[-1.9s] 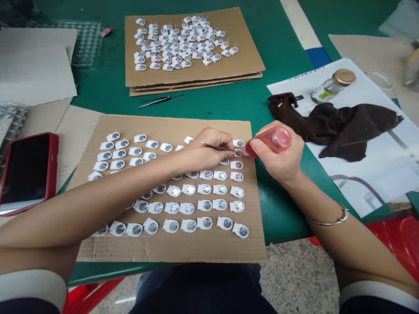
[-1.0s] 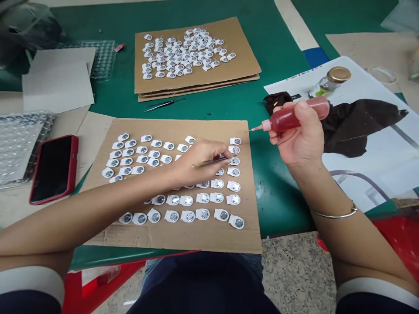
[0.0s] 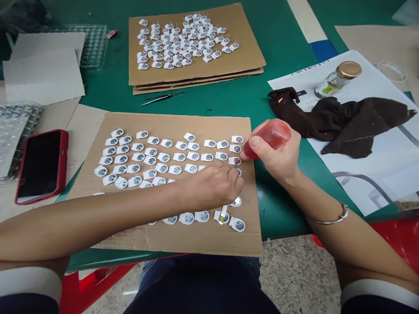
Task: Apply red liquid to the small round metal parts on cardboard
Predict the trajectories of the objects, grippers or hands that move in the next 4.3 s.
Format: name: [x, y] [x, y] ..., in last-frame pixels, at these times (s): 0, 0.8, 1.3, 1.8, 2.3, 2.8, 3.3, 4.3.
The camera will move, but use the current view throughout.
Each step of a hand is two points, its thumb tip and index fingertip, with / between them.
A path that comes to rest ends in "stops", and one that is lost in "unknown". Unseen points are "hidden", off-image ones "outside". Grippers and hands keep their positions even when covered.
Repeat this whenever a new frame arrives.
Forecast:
squeeze bottle of red liquid: [268, 138] [262, 139] [263, 138] [265, 137] [266, 137] [279, 136] [271, 138] [269, 141]
metal tweezers with yellow band: [227, 202] [229, 205] [229, 205] [227, 202] [225, 199] [221, 191] [220, 193] [217, 184]
left hand: [231, 178]/[230, 183] [234, 179]/[232, 183] [234, 179]/[232, 183] [232, 178]/[231, 184] [230, 177]/[230, 182] [222, 174]/[225, 181] [223, 174]/[226, 181] [220, 174]/[224, 178]

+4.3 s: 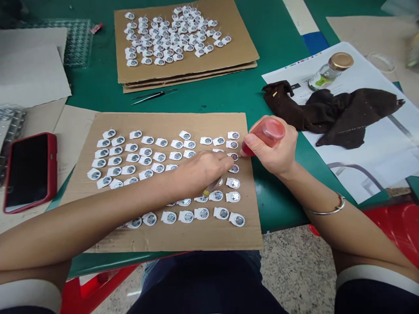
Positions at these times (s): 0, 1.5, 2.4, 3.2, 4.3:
metal tweezers with yellow band: [215, 181] [211, 165] [210, 162] [210, 162] [210, 186]
left hand: [217, 171]/[221, 175] [223, 164]/[227, 167] [226, 162]/[227, 164] [225, 162]/[227, 164] [220, 171]/[221, 175]
right hand: [239, 141]/[253, 139] [243, 141]/[251, 140] [242, 141]/[249, 141] [242, 143]/[251, 142] [246, 132]/[256, 130]

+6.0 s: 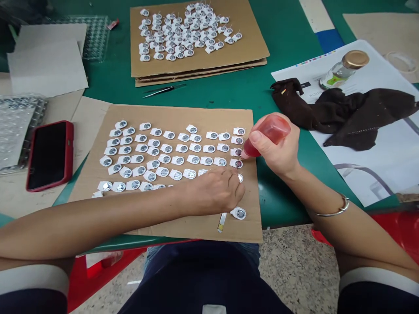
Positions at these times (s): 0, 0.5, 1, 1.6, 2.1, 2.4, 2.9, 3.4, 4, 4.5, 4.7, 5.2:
squeeze bottle of red liquid: [268, 133] [262, 137] [263, 136] [264, 134] [267, 133] [267, 133] [264, 138] [287, 164] [282, 162] stops
metal tweezers with yellow band: [225, 212] [225, 212] [224, 212] [224, 211] [223, 209] [223, 209] [219, 197] [219, 177] [216, 182] stops
left hand: [235, 185]/[233, 186] [235, 184]/[233, 186] [235, 183]/[233, 186] [234, 183]/[233, 184] [233, 183]/[232, 183] [235, 182]/[233, 183] [226, 177]/[226, 183] [226, 172]/[228, 176] [220, 176]/[228, 178] [220, 176]/[227, 178] [219, 176]/[227, 178] [222, 174]/[228, 176]
right hand: [248, 136]/[255, 136] [241, 143]/[249, 138] [242, 142]/[250, 137] [243, 139]/[253, 135] [243, 140]/[254, 133] [241, 142]/[254, 136] [237, 151]/[251, 138] [273, 159]/[279, 153] [264, 158]/[271, 154] stops

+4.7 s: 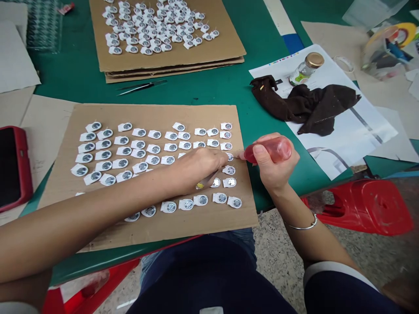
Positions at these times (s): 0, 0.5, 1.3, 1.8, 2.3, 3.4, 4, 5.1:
squeeze bottle of red liquid: [269, 150] [270, 150] [269, 150] [271, 149] [269, 149] [264, 151] [265, 151] [293, 148]
metal tweezers with yellow band: [211, 177] [211, 176] [211, 170] [212, 165] [210, 163] [207, 150] [207, 151] [215, 209]
left hand: [213, 171]/[221, 172] [216, 168]/[222, 169] [218, 166]/[223, 169] [219, 164]/[224, 167] [221, 163]/[224, 165] [223, 159]/[224, 160] [224, 159]/[225, 161] [219, 190]/[226, 191]
right hand: [253, 149]/[258, 145] [253, 149]/[258, 146] [256, 148]/[259, 146] [259, 147]/[258, 145] [255, 147]/[256, 146] [248, 150]/[251, 146] [253, 148]/[255, 144] [294, 140]/[281, 139]

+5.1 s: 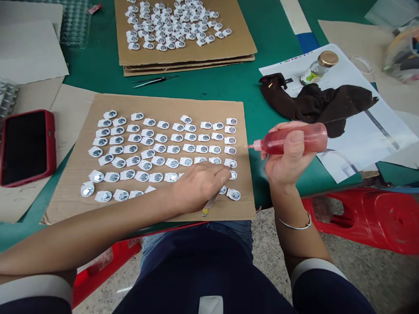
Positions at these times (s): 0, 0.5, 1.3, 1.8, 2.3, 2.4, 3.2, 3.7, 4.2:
squeeze bottle of red liquid: [293, 140] [261, 146] [258, 146] [259, 145] [263, 144] [264, 145] [285, 164] [272, 160] [271, 160]
metal tweezers with yellow band: [213, 197] [216, 210] [216, 212] [217, 212] [216, 211] [217, 211] [215, 184] [212, 177] [211, 178]
left hand: [218, 180]/[226, 182] [228, 184]/[225, 187] [228, 185]/[226, 186] [227, 186]/[226, 185] [227, 184]/[226, 185] [228, 184]/[226, 185] [221, 176]/[223, 180] [223, 174]/[226, 178] [224, 174]/[226, 178]
right hand: [294, 132]/[282, 132] [244, 145]/[248, 149] [241, 146]/[245, 147] [243, 143]/[246, 146] [246, 142]/[252, 145] [247, 143]/[253, 145] [273, 158]/[272, 154] [257, 155]/[261, 156] [256, 154]/[260, 157]

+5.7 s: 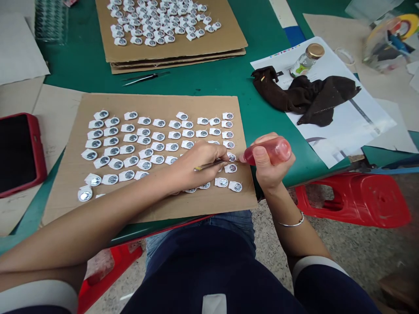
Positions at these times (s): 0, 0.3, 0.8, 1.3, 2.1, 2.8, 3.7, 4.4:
squeeze bottle of red liquid: [268, 152] [266, 152] [265, 150] [294, 142] [272, 150] [260, 151] [264, 149] [272, 155]
metal tweezers with yellow band: [211, 164] [210, 163] [210, 163] [214, 182] [222, 218] [225, 223] [224, 223] [221, 214]
right hand: [253, 149]/[256, 150] [250, 150]/[254, 151] [252, 149]/[255, 148] [309, 132]/[288, 133] [264, 146]/[260, 144] [245, 151]/[248, 150] [246, 149]/[252, 148] [254, 157]/[262, 152]

